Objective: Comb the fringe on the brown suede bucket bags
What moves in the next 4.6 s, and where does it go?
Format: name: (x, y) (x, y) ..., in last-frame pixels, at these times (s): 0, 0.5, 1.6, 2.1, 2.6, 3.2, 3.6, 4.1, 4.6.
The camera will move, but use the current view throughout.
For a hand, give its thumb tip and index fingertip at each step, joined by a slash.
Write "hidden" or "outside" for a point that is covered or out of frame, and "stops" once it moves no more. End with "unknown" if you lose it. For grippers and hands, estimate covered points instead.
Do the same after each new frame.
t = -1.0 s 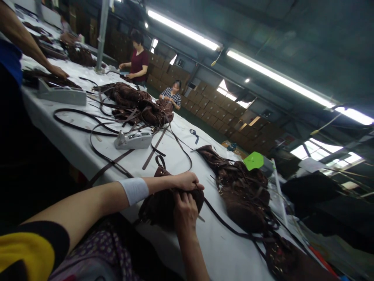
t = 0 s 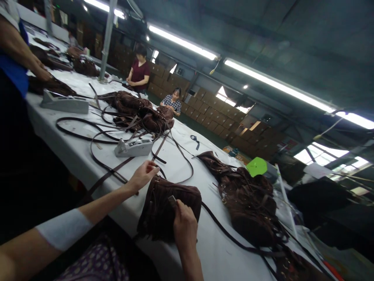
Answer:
brown suede fringed bucket bag: (169, 209) (170, 212) (170, 210) (181, 218) (180, 206) (173, 206) (171, 200) (172, 205) (170, 204)
small grey comb: (174, 204) (174, 194) hidden hidden hidden (171, 212) (139, 250) (152, 225) (176, 215)
left hand: (162, 170)/(160, 168) (159, 192)/(166, 200) (154, 181)/(158, 194) (170, 208)/(171, 205) (175, 192)/(176, 191) (168, 183)/(165, 191) (166, 176)/(165, 182) (164, 182)/(160, 190) (166, 181)/(161, 189)
right hand: (178, 204)/(175, 198) (176, 196)/(173, 189) unknown

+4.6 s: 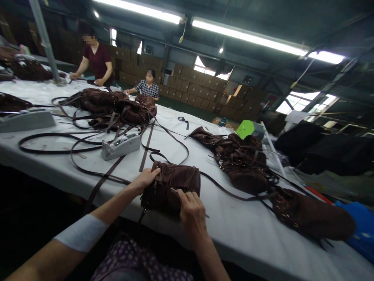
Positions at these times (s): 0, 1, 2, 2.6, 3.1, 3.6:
brown suede fringed bucket bag: (172, 187) (169, 192) (165, 194) (165, 195) (169, 203) (167, 200)
small grey comb: (180, 195) (174, 223) (173, 253) (186, 260) (173, 265) hidden
left hand: (163, 169)/(160, 177) (160, 171)/(156, 180) (154, 174)/(152, 183) (151, 172)/(144, 166) (188, 189)/(181, 180) (181, 181)/(175, 177)
right hand: (181, 201)/(175, 192) (176, 229)/(169, 220) (179, 257)/(173, 254) (189, 260)/(183, 264) (176, 269)/(169, 269) unknown

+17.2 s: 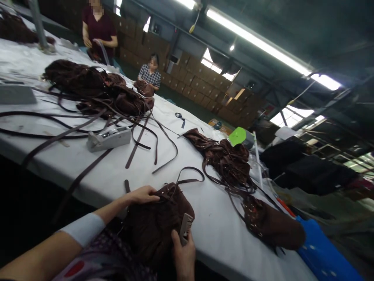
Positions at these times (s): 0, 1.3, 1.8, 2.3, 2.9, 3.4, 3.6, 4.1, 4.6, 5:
small grey comb: (186, 228) hidden (190, 203) (195, 200) (155, 191) (172, 193) (175, 176) (161, 175) (166, 189) (151, 190)
brown suede fringed bucket bag: (159, 225) (155, 202) (157, 192) (155, 191) (150, 186) (148, 166) (152, 175) (153, 196) (153, 180) (154, 193)
left hand: (160, 197)/(156, 201) (146, 186)/(142, 163) (138, 183)/(146, 173) (144, 168)/(151, 176) (140, 160)/(147, 170) (147, 162)/(146, 159) (149, 167)/(151, 165) (147, 164)/(154, 169) (145, 160)/(150, 162) (147, 163)/(152, 168)

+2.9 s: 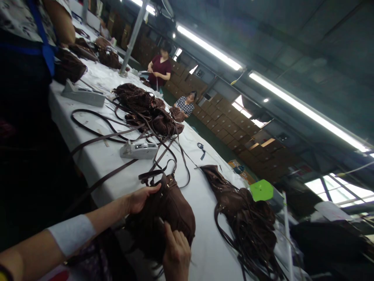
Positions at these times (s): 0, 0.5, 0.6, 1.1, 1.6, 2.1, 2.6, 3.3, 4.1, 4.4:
small grey comb: (164, 225) (182, 237) (191, 218) (176, 210) (178, 230) (161, 222) (173, 255) outside outside (196, 218)
brown suede fringed bucket bag: (164, 219) (168, 195) (169, 207) (165, 233) (169, 213) (165, 229) (169, 201) (170, 192) (178, 215) (182, 226)
left hand: (162, 185)/(166, 199) (168, 190)/(168, 186) (169, 197)/(171, 195) (169, 194)/(173, 201) (168, 188)/(171, 192) (168, 191)/(170, 198) (174, 184)/(174, 183) (176, 168)/(171, 164) unknown
right hand: (170, 238)/(163, 223) (187, 243)/(189, 230) (193, 228)/(195, 216) (179, 221)/(179, 208) (181, 242)/(180, 229) (169, 233)/(163, 222) (188, 259)/(181, 248) outside outside (195, 232)/(203, 218)

